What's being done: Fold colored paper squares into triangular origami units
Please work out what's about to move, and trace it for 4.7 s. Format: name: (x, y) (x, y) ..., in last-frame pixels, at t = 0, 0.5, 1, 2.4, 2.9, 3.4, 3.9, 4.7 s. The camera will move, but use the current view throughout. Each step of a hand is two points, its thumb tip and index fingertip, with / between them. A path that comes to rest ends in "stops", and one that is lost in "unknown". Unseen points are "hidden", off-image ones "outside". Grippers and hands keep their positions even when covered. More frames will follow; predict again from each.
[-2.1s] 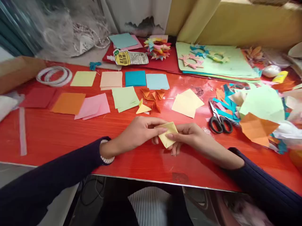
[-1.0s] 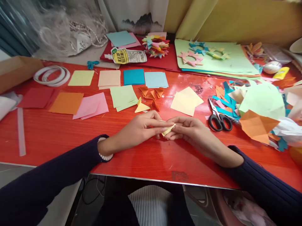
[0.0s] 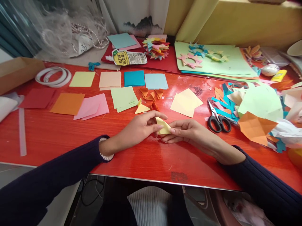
pale yellow folded origami paper: (163, 127) (164, 127) (161, 128) (166, 126) (168, 124) (168, 127) (170, 128) (168, 129)
left hand: (163, 126)/(167, 120) (164, 117)/(163, 124) (159, 108)/(157, 123) (165, 123)/(168, 125) (166, 122)/(174, 114) (162, 125)/(173, 120) (168, 123)/(172, 122) (166, 126)/(171, 123)
right hand: (168, 128)/(161, 131) (167, 128)/(161, 127) (167, 127)/(169, 136) (168, 126)/(166, 129) (172, 125)/(170, 119) (173, 124)/(171, 121) (174, 124)/(171, 124) (171, 122)/(164, 128)

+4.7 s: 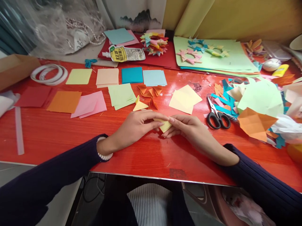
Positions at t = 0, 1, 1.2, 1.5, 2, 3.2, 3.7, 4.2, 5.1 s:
pale yellow folded origami paper: (166, 126) (162, 127) (163, 128) (163, 117) (161, 130) (165, 127) (166, 123) stops
left hand: (164, 123)/(169, 120) (166, 123)/(156, 129) (167, 125)/(156, 131) (162, 115)/(161, 118) (165, 122)/(170, 116) (159, 118)/(157, 124) (162, 122)/(161, 124) (161, 118)/(158, 123) (162, 119)/(161, 123)
right hand: (169, 118)/(162, 125) (165, 120)/(165, 127) (165, 122)/(166, 130) (165, 121)/(163, 120) (164, 126)/(164, 136) (166, 121)/(164, 122) stops

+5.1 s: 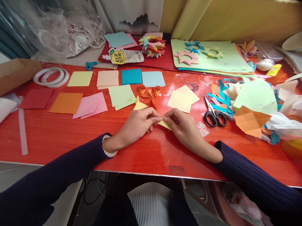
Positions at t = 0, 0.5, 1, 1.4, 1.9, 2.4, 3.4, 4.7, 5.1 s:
pale yellow folded origami paper: (164, 124) (164, 116) (164, 116) (163, 116) (161, 117) (166, 117) (163, 117) (164, 116) (166, 116)
left hand: (161, 118)/(160, 122) (159, 115)/(158, 123) (163, 118)/(156, 123) (162, 116)/(158, 121) (162, 118)/(157, 126) (157, 115)/(167, 116) (162, 116)/(156, 122) (160, 117)/(161, 116) (160, 116)/(159, 118)
right hand: (165, 119)/(165, 122) (162, 118)/(159, 118) (162, 120)/(161, 127) (162, 120)/(161, 127) (162, 119)/(159, 127) (169, 111)/(163, 116) (162, 119)/(160, 123) (164, 113)/(162, 113) (165, 114)/(163, 111)

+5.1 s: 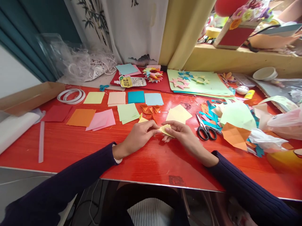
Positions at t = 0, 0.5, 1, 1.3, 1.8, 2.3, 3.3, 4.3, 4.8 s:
pale yellow folded origami paper: (166, 130) (162, 131) (161, 135) (160, 136) (159, 138) (159, 137) (160, 135) (159, 137) (158, 138)
left hand: (161, 130)/(160, 131) (160, 132)/(156, 133) (162, 138)/(160, 132) (161, 137)/(161, 134) (158, 135)/(158, 138) (157, 140)/(158, 142) (162, 137)/(160, 136) (157, 135)/(157, 136) (155, 136)/(155, 137)
right hand: (165, 128)/(163, 125) (165, 132)/(163, 127) (164, 138)/(161, 134) (164, 136)/(164, 136) (166, 135)/(165, 138) (165, 141)/(161, 140) (166, 138)/(163, 139) (163, 138)/(162, 140) (162, 138)/(162, 138)

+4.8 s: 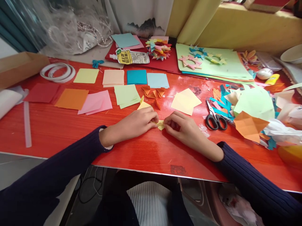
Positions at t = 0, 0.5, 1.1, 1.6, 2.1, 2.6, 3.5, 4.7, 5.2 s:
pale yellow folded origami paper: (160, 125) (161, 125) (161, 125) (161, 122) (160, 126) (159, 126) (160, 127) (163, 117) (167, 119)
left hand: (157, 123)/(157, 124) (160, 121)/(156, 124) (161, 120)/(161, 119) (159, 121)/(159, 121) (158, 122)/(161, 122) (157, 123)/(160, 124) (157, 122)/(159, 124) (165, 115)/(160, 121) (166, 123)/(174, 113)
right hand: (165, 126)/(165, 126) (166, 122)/(165, 126) (165, 122)/(167, 125) (164, 119)/(164, 117) (163, 123)/(164, 123) (163, 124)/(164, 122) (164, 123)/(164, 122) (160, 123)/(159, 129) (165, 121)/(161, 127)

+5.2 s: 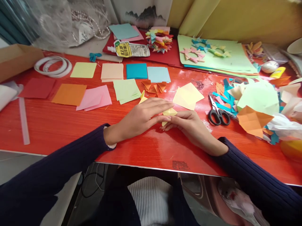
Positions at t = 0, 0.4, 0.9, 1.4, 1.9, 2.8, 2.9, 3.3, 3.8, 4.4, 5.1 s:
pale yellow folded origami paper: (169, 114) (165, 110) (166, 109) (166, 111) (168, 109) (168, 113) (166, 112) (167, 113) (167, 116) (166, 113) (167, 112)
left hand: (168, 118)/(177, 108) (165, 112)/(170, 107) (168, 110)/(168, 105) (167, 109)/(164, 112) (164, 105)/(165, 105) (167, 114)/(168, 112) (165, 114)/(168, 112) (167, 118)/(171, 108) (169, 117)/(165, 119) (169, 110)/(161, 117) (168, 110)/(167, 112)
right hand: (167, 116)/(163, 122) (169, 113)/(163, 116) (168, 115)/(162, 112) (164, 116)/(161, 118) (168, 115)/(166, 120) (164, 121)/(160, 110) (167, 117)/(163, 102) (171, 112)/(169, 96) (172, 112)/(172, 99) (166, 117)/(163, 122) (167, 117)/(165, 122)

